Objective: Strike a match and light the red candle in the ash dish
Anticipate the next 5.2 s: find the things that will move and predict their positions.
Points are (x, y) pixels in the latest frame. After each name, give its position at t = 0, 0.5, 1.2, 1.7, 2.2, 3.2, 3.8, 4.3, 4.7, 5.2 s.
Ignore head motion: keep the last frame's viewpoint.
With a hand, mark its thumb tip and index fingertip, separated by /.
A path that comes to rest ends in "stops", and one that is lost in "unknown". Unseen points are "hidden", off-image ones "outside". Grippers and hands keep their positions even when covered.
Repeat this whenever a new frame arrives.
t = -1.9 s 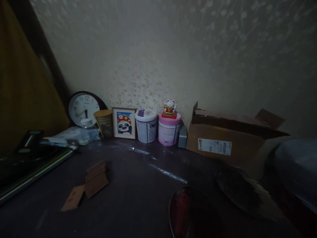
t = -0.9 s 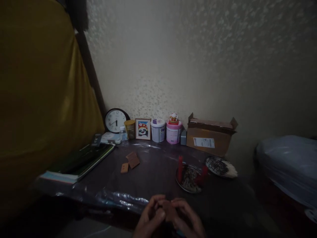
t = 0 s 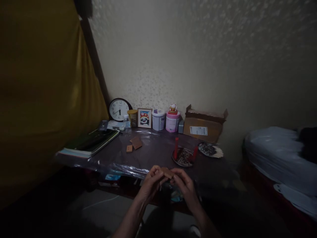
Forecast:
wooden matchstick: hidden hidden hidden hidden hidden hidden hidden hidden (175, 181) (180, 170)
left hand: (162, 172)/(161, 171) (164, 173)/(161, 171) (163, 172)/(161, 172) (162, 171)/(160, 172) (166, 175)/(163, 163) (169, 181)/(167, 168) (170, 182)/(168, 169) (170, 183)/(169, 170) (170, 183)/(169, 169) (164, 174)/(162, 163)
right hand: (175, 175)/(172, 173) (173, 177)/(174, 172) (174, 177)/(174, 173) (176, 176)/(176, 173) (176, 178)/(176, 173) (176, 181)/(175, 183) (176, 182)/(174, 183) (176, 182)/(176, 185) (178, 184)/(177, 186) (182, 175)/(179, 172)

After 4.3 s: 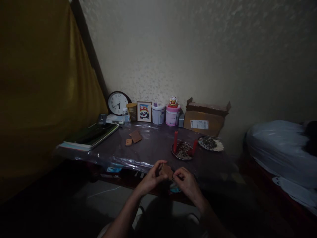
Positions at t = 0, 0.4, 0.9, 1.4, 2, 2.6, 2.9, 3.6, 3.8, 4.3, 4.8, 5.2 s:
small brown matchbox: (167, 171) (167, 171) (164, 166) (165, 167) (165, 166) (165, 167) stops
wooden matchstick: hidden (174, 174) (179, 164) (173, 170) (173, 170) hidden hidden hidden hidden hidden hidden (175, 171)
left hand: (169, 176)/(168, 163) (168, 175)/(168, 163) (162, 167)/(161, 156) (160, 166)/(160, 159) (160, 166)/(161, 159) (161, 166)/(162, 159) (163, 168)/(165, 160) (163, 167)/(164, 160) (163, 167)/(163, 159) (164, 166)/(163, 158) (166, 167)/(165, 158) (169, 173)/(167, 160)
right hand: (175, 175)/(174, 177) (177, 176)/(175, 178) (180, 168)/(178, 165) (173, 173)/(176, 174) stops

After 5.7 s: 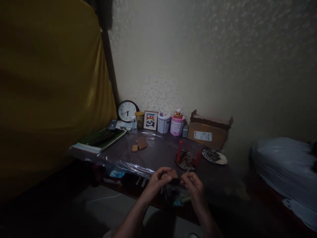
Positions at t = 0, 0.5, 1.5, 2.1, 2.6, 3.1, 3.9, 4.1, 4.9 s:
small brown matchbox: (173, 175) (173, 175) (172, 178) (170, 184) (173, 184) (172, 183) (173, 186) stops
wooden matchstick: (186, 174) (187, 173) (188, 178) (190, 180) (182, 182) (185, 182) (179, 184) (179, 183) (184, 184)
left hand: (171, 177)/(171, 170) (171, 179)/(172, 172) (171, 180)/(171, 176) (168, 187)/(169, 183) (170, 188)/(171, 184) (169, 186)/(170, 183) (170, 189)/(169, 187) stops
right hand: (183, 176)/(185, 179) (187, 174)/(187, 169) (190, 177)/(189, 174) (194, 182)/(192, 180) (190, 189)/(186, 184) (191, 184)/(188, 181) (186, 189)/(183, 186) (187, 187)/(184, 184) (191, 185)/(187, 183)

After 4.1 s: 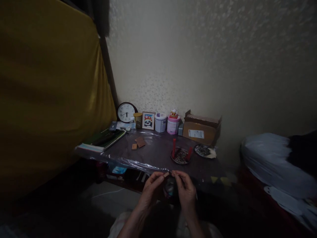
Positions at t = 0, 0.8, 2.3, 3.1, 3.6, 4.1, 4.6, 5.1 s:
small brown matchbox: (166, 175) (166, 175) (164, 174) (165, 174) (164, 173) (157, 174) (149, 176) (149, 176)
wooden matchstick: (171, 173) (175, 174) (172, 171) (170, 172) (177, 169) (179, 167) (180, 164) (180, 162)
left hand: (163, 177)/(163, 176) (163, 176)/(164, 175) (163, 177)/(162, 175) (163, 177)/(162, 175) (162, 176)/(162, 174) (155, 175)/(156, 173) (147, 178)/(148, 177) (146, 178)/(147, 178)
right hand: (176, 175)/(174, 174) (180, 174)/(178, 173) (179, 173)/(177, 173) (177, 177)/(174, 174) (181, 172)/(179, 169) unknown

